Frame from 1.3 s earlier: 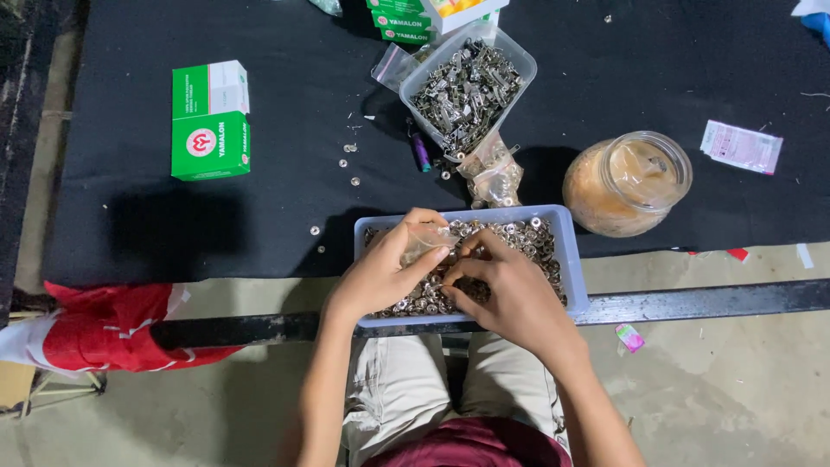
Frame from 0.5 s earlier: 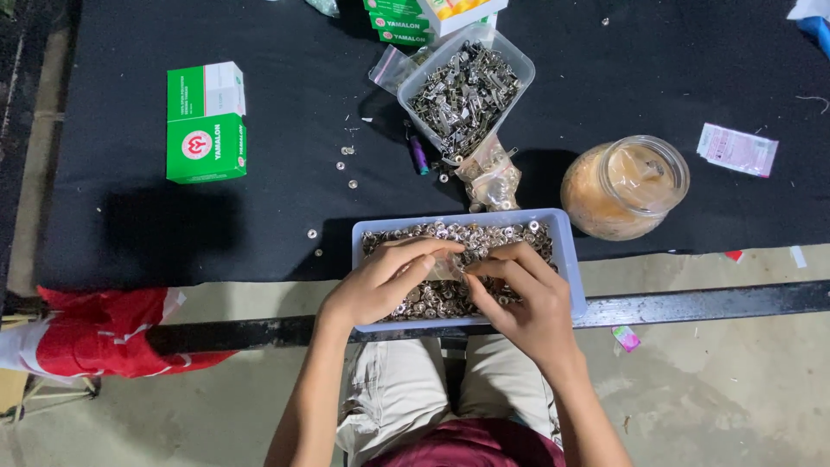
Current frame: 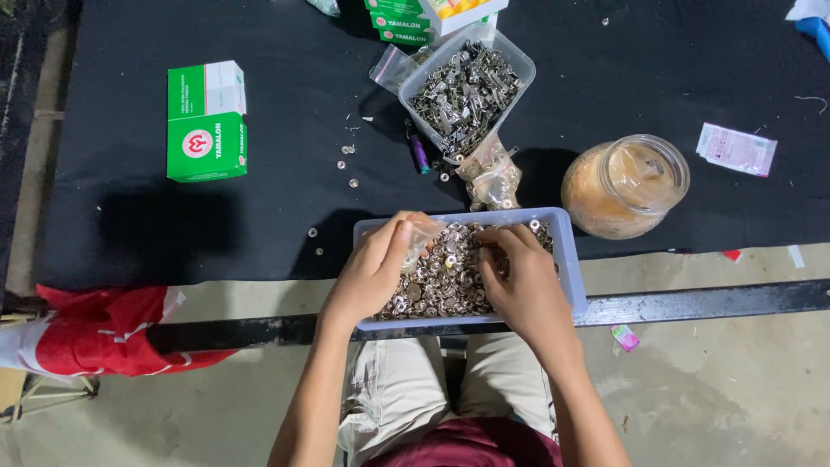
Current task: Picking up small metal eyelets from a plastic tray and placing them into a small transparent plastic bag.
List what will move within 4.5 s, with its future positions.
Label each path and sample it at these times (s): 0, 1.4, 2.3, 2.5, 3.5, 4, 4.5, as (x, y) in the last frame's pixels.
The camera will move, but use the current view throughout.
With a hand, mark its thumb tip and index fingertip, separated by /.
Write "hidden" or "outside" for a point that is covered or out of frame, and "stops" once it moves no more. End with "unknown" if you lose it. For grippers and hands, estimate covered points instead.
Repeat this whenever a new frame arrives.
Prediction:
small transparent plastic bag: (418, 240) (437, 248) (434, 248) (433, 246) (434, 253) (438, 265) (437, 269)
left hand: (408, 221)/(436, 219) (442, 254)/(445, 238) (445, 257)/(445, 234) (443, 256)/(444, 233) (447, 265)/(451, 229) (457, 289)/(460, 245) (457, 292)/(459, 246)
right hand: (486, 252)/(477, 238) (473, 257)/(465, 236) (477, 254)/(471, 236) (474, 253)/(469, 232) (471, 250)/(464, 232) (470, 266)/(469, 243) (468, 265)/(461, 251)

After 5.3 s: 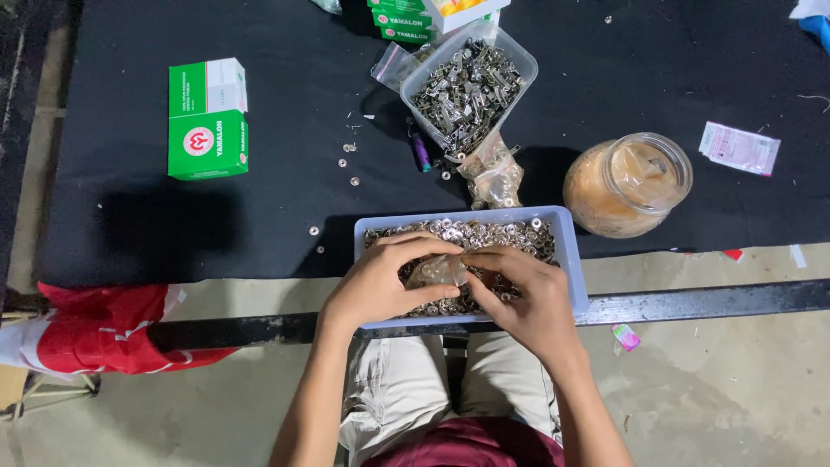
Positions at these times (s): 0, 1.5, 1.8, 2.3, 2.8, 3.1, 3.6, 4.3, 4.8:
small transparent plastic bag: (437, 271) (428, 275) (428, 275) (428, 276) (429, 275) (430, 279) (441, 271) (437, 264) (423, 231)
left hand: (458, 295)/(462, 253) (449, 283)/(457, 269) (449, 282)/(456, 271) (447, 280)/(459, 274) (447, 282)/(458, 280) (448, 285)/(456, 284) (447, 273)/(458, 266) (453, 286)/(460, 246) (425, 244)/(422, 236)
right hand: (465, 272)/(461, 263) (455, 280)/(450, 276) (451, 280)/(451, 277) (454, 282)/(452, 278) (455, 284)/(455, 277) (459, 288)/(462, 281) (472, 274)/(464, 256) (465, 270)/(465, 265) (452, 274)/(461, 243)

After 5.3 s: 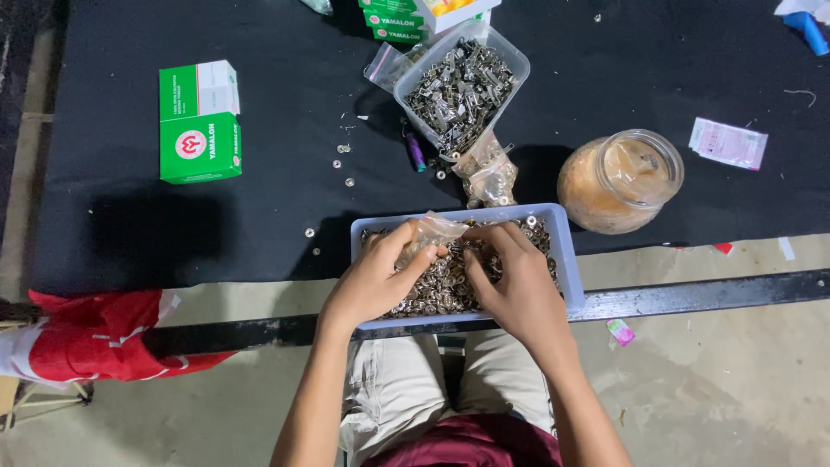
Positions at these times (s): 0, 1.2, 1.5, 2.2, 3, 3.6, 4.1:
small transparent plastic bag: (431, 235) (416, 265) (409, 267) (411, 270) (415, 256) (427, 267) (412, 229)
left hand: (436, 245)/(434, 243) (441, 284)/(448, 247) (444, 283)/(445, 265) (438, 274)/(441, 266) (442, 280)/(432, 228) (450, 294)/(451, 248) (432, 238)/(425, 222)
right hand: (469, 254)/(463, 237) (463, 257)/(451, 252) (452, 271)/(444, 270) (453, 268)/(451, 263) (463, 258)/(453, 252) (456, 272)/(448, 267) (452, 264)/(468, 230)

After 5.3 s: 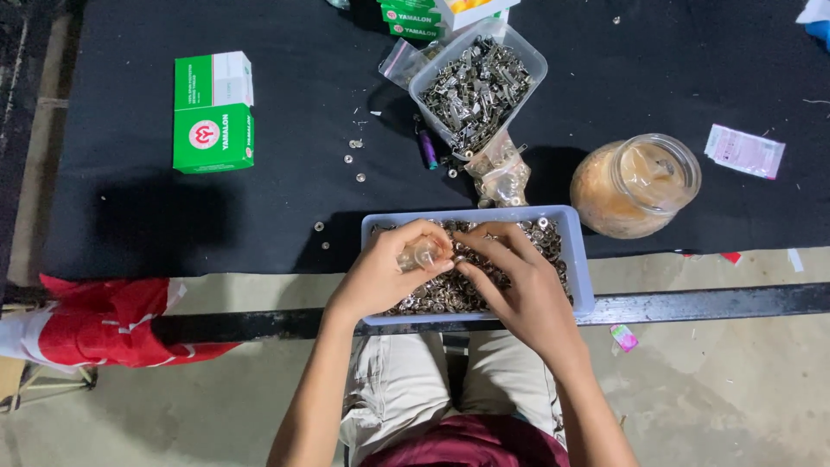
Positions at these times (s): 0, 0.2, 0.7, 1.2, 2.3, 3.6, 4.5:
small transparent plastic bag: (419, 254) (423, 256) (422, 258) (438, 269) (430, 224) (442, 238) (455, 253)
left hand: (451, 268)/(459, 244) (451, 271)/(461, 251) (450, 274)/(458, 251) (456, 293)/(466, 251) (455, 223)/(462, 235) (466, 250)/(468, 234) (474, 272)/(483, 241)
right hand: (460, 269)/(449, 237) (463, 271)/(458, 255) (466, 267)/(460, 252) (469, 269)/(465, 269) (471, 265)/(462, 250) (492, 254)/(485, 226) (490, 245)/(486, 240)

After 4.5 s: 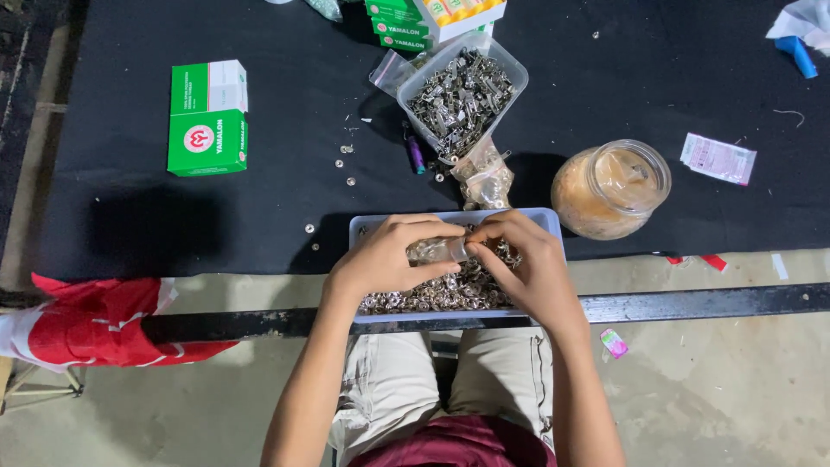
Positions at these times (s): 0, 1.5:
left hand: (455, 269)/(465, 239) (446, 266)/(444, 234)
right hand: (470, 243)/(466, 238) (500, 248)/(499, 240)

